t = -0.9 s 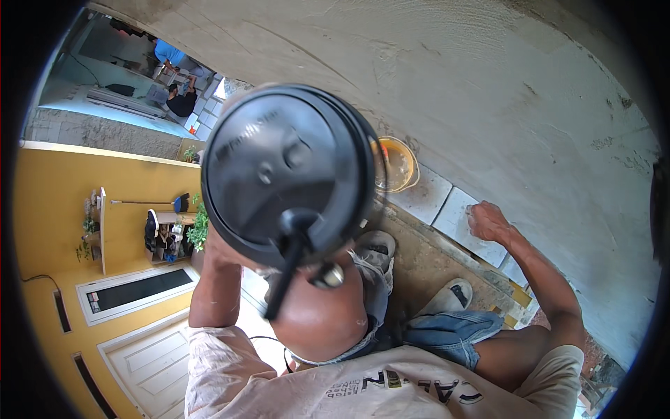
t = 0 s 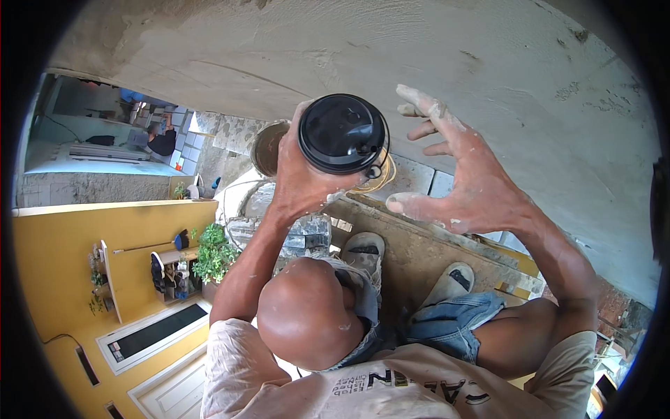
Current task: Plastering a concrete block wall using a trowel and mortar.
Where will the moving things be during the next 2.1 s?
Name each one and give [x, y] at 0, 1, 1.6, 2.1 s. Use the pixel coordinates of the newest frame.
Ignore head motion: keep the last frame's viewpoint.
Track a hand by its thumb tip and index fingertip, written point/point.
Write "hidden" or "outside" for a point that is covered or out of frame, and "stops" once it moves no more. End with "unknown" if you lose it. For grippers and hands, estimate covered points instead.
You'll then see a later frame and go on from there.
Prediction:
drink cup with black lid and straw: [341, 136] [440, 165] [428, 175] [419, 180]
left hand: [365, 166]/[337, 103] [439, 208]/[429, 125] [423, 221]/[420, 147] [421, 214]/[423, 157]
right hand: [402, 199]/[405, 98] [434, 188]/[437, 118] [435, 193]/[433, 126] [424, 203]/[420, 125]

